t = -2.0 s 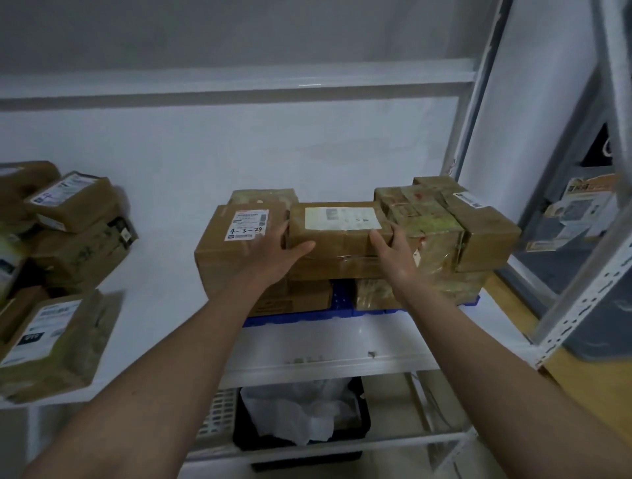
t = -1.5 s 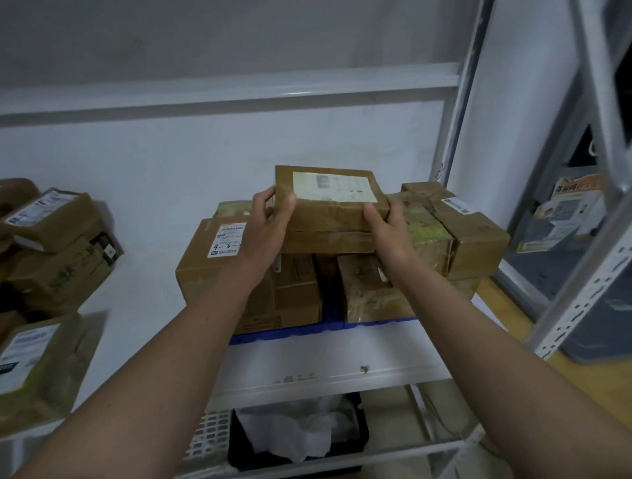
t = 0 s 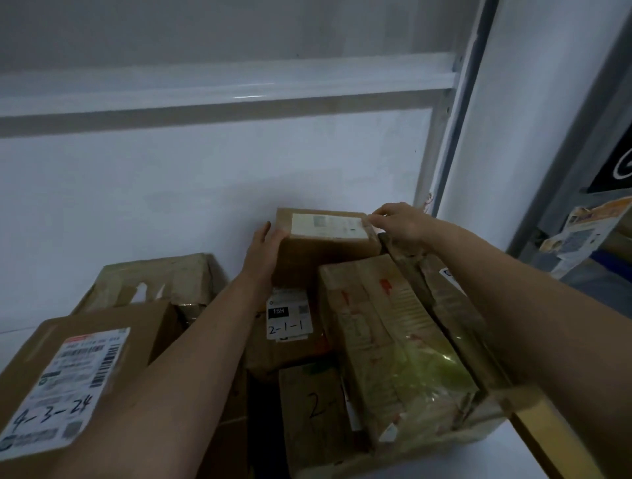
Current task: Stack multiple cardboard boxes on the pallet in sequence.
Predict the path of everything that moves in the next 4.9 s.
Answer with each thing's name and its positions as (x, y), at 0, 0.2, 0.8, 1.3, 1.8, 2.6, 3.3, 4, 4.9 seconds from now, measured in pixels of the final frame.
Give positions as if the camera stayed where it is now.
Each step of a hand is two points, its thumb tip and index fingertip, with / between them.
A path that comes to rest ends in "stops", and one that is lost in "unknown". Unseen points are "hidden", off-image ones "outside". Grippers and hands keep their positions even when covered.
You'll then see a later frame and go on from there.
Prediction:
left hand: (288, 228)/(279, 224) (294, 240)/(300, 238) (303, 258)/(289, 250) (306, 256)/(294, 231) (314, 251)/(298, 234) (314, 238)/(294, 223) (60, 375)/(50, 332) unknown
right hand: (365, 215)/(371, 217) (373, 221)/(377, 218) (361, 246)/(364, 237) (381, 243)/(365, 241) (400, 234)/(409, 218) (377, 237)/(390, 214) (123, 350)/(137, 290) unknown

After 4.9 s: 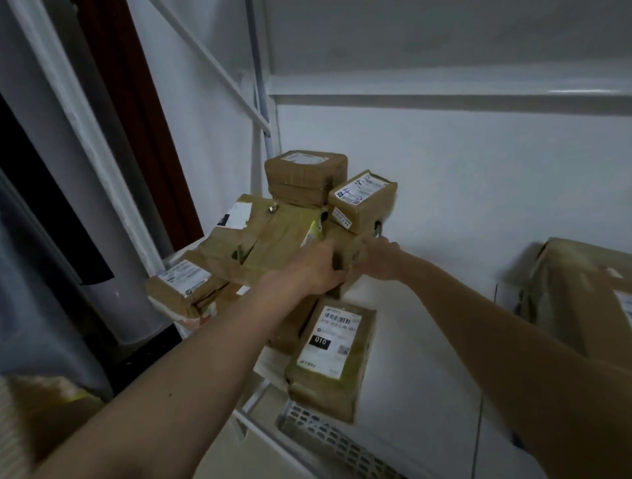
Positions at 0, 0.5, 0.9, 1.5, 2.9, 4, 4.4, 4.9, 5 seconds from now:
small box with blue-marked label: (362, 201) (367, 198) (372, 205) (497, 179) outside (436, 478) stops
large brown box labeled 4-3-24: (597, 316) (597, 316) (597, 316) (597, 316) (597, 316) (597, 316) (597, 316) (614, 364) (616, 365)
left hand: (348, 273)/(339, 253) (354, 219)/(334, 174) (352, 203)/(352, 195) (470, 174)/(469, 169) outside outside outside outside/(594, 315) outside/(598, 320)
right hand: (349, 263)/(355, 249) (358, 201)/(362, 195) (369, 198)/(379, 198) (511, 172)/(527, 155) outside outside outside outside outside

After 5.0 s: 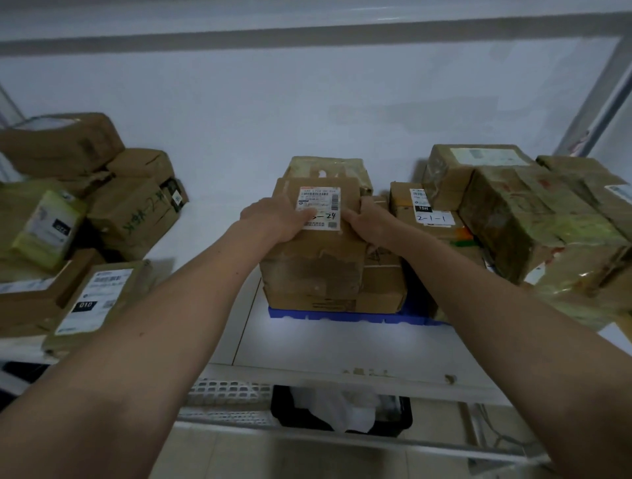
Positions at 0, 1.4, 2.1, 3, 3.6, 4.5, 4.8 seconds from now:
flat taped box with 010 label: (97, 306) (97, 306) (97, 306) (97, 306) (100, 314) (153, 203) (290, 172)
left hand: (314, 209)/(285, 208) outside outside (94, 285)/(63, 282) (68, 354)/(82, 321) (105, 263)/(114, 193) (248, 160)/(234, 156)
right hand: (340, 208)/(358, 203) outside/(13, 234) (18, 222)/(14, 228) (117, 262)/(140, 262) (117, 277)/(134, 270) (196, 144)/(239, 137) (344, 124)/(376, 144)

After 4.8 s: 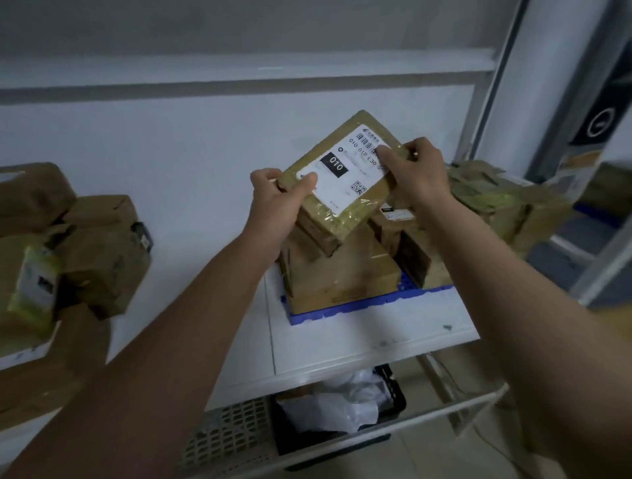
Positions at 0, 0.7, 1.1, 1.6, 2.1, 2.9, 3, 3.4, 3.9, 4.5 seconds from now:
flat taped box with 010 label: (343, 180) (414, 205) (415, 182) (400, 211) (388, 218) (382, 228) (381, 229) (379, 230) (385, 228) (385, 228)
left hand: (312, 174)/(286, 175) (394, 168)/(384, 190) (376, 191)/(371, 177) (364, 205)/(362, 197) (356, 208)/(346, 199) (364, 216)/(352, 201) (367, 217)/(354, 203) (372, 220)/(360, 207) (352, 205)/(349, 194) (189, 295)/(173, 278)
right hand: (378, 143)/(395, 155) (443, 189)/(438, 193) (445, 151)/(465, 150) (406, 196)/(432, 185) (378, 236)/(402, 213) (368, 242)/(391, 218) (369, 244)/(390, 219) (376, 252)/(388, 214) (347, 220)/(342, 195) (199, 306)/(201, 259)

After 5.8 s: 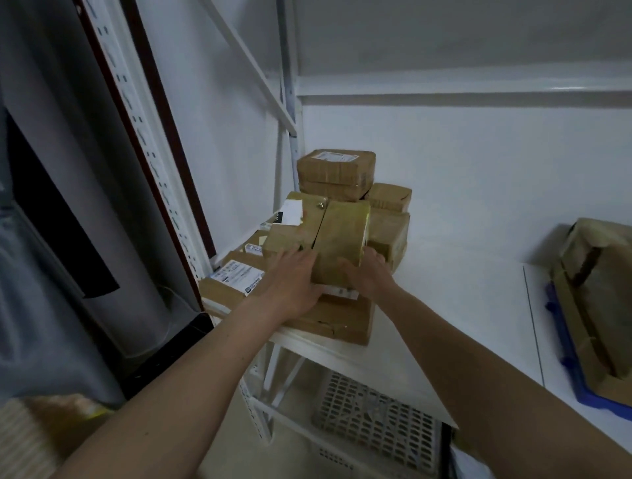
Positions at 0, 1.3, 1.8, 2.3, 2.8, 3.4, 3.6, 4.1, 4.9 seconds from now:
long yellow-taped box: (342, 240) (469, 254) (589, 239) outside outside outside outside outside outside
left hand: (324, 280)/(320, 251) (501, 340)/(462, 248) (618, 319)/(631, 218) outside outside outside outside outside outside
right hand: (337, 259)/(358, 251) (464, 287)/(500, 273) outside outside outside outside outside outside outside

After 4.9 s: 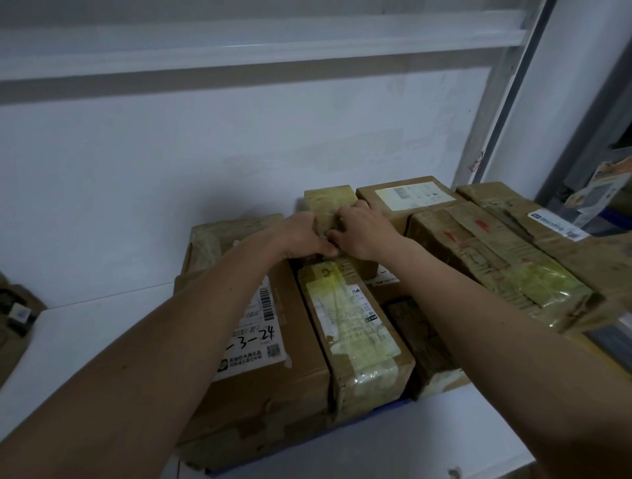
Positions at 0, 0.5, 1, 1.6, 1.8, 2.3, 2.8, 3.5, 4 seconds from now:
long yellow-taped box: (331, 215) (334, 216) (344, 220) stops
left hand: (338, 253)/(330, 240) (338, 250)/(326, 215) (235, 256)/(223, 228) outside outside outside outside outside outside
right hand: (326, 230)/(340, 223) (327, 232)/(341, 219) (252, 256)/(261, 225) outside outside outside outside outside outside

